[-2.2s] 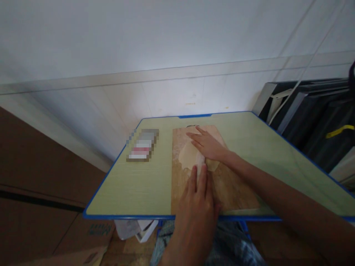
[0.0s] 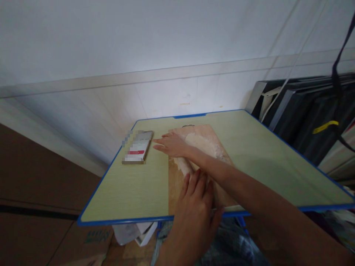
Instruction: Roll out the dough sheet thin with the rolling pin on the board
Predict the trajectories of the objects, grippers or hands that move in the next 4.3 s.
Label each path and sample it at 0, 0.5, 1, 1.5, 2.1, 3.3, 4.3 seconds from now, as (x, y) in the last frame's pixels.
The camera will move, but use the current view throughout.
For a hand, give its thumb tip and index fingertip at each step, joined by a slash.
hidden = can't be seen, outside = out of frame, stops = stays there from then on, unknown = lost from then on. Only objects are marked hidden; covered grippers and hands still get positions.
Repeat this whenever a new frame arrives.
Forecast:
wooden rolling pin: (185, 166) (190, 165) (184, 168) (188, 168) (189, 167) (184, 174) (185, 173)
left hand: (221, 206)/(216, 181) (232, 202)/(227, 182) (221, 206)/(219, 185) (227, 202)/(227, 184) (233, 200)/(230, 181) (224, 205)/(224, 185) (222, 203)/(224, 182)
right hand: (153, 147)/(152, 141) (163, 143)/(161, 141) (152, 152)/(156, 148) (156, 149)/(158, 147) (162, 148)/(158, 147) (154, 156)/(156, 154) (157, 156)/(158, 155)

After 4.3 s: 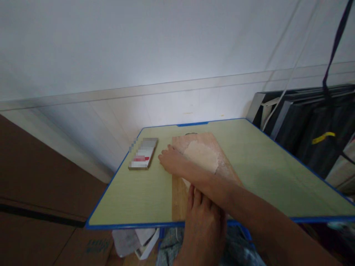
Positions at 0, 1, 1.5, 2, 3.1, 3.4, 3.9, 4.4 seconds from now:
wooden rolling pin: (189, 180) (195, 169) (192, 168) (192, 169) (193, 169) (184, 167) (193, 170) (184, 166)
left hand: (225, 210)/(227, 189) (194, 199)/(207, 178) (189, 190)/(196, 174) (198, 198)/(196, 175) (194, 199)/(194, 179) (187, 194)/(188, 175) (193, 199)/(193, 178) (190, 196)/(190, 177)
right hand: (161, 162)/(162, 161) (192, 146)/(185, 139) (184, 144)/(179, 138) (186, 144)/(181, 139) (191, 143)/(185, 137) (175, 143)/(173, 140) (189, 142)/(184, 138) (174, 140)/(174, 142)

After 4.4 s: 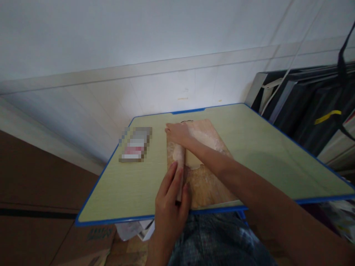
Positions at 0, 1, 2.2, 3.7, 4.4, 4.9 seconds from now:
left hand: (185, 187)/(185, 168) (172, 182)/(174, 169) (185, 189)/(194, 180) (178, 186)/(183, 176) (177, 184)/(175, 168) (176, 183)/(177, 166)
right hand: (167, 129)/(168, 131) (167, 133)/(165, 132) (173, 131)/(172, 129) (162, 135)/(164, 131) (164, 135)/(164, 133) (162, 138)/(161, 136)

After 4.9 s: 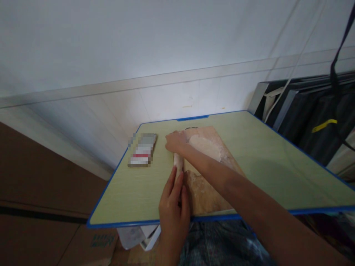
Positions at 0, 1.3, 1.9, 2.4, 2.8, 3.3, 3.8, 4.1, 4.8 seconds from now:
wooden rolling pin: (178, 163) (183, 156) (181, 157) (174, 158) (190, 160) (180, 150) (187, 152) (183, 152) (183, 150)
left hand: (182, 188)/(184, 171) (196, 175)/(183, 157) (189, 175)/(180, 157) (174, 166)/(171, 160) (184, 174)/(177, 160) (175, 156)/(168, 157) (186, 167)/(178, 154) (183, 160)/(173, 156) (183, 159)/(178, 158)
right hand: (168, 144)/(167, 142) (183, 138)/(179, 133) (177, 141)/(173, 138) (170, 140)/(168, 138) (197, 149)/(190, 142) (176, 132)/(179, 130) (187, 138)/(184, 136) (183, 135)/(180, 131) (182, 136)/(181, 136)

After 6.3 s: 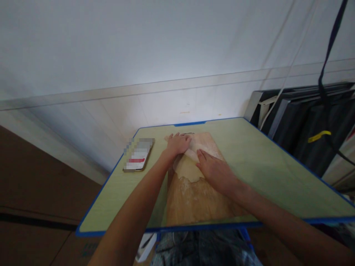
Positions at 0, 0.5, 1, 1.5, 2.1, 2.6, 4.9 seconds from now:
wooden rolling pin: (192, 154) (185, 157) (201, 152) (191, 155) (195, 155) (201, 154) (204, 157)
left hand: (190, 139)/(189, 139) (181, 144)/(183, 142) (204, 137)/(201, 140) (194, 136)/(196, 140) (199, 135)/(202, 138) (209, 133)/(210, 138) unknown
right hand: (198, 164)/(195, 154) (200, 172)/(189, 158) (210, 171)/(198, 155) (195, 176)/(186, 163) (190, 179)/(187, 167) (199, 179)/(193, 164) (197, 182)/(191, 170)

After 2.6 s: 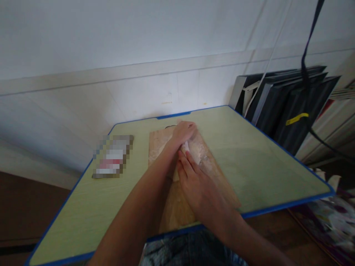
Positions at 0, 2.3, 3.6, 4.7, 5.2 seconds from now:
wooden rolling pin: (185, 149) (187, 153) (195, 152) stops
right hand: (183, 178)/(176, 162) (180, 181)/(174, 169) (196, 177)/(184, 165) (190, 180)/(183, 167) (193, 179)/(185, 165)

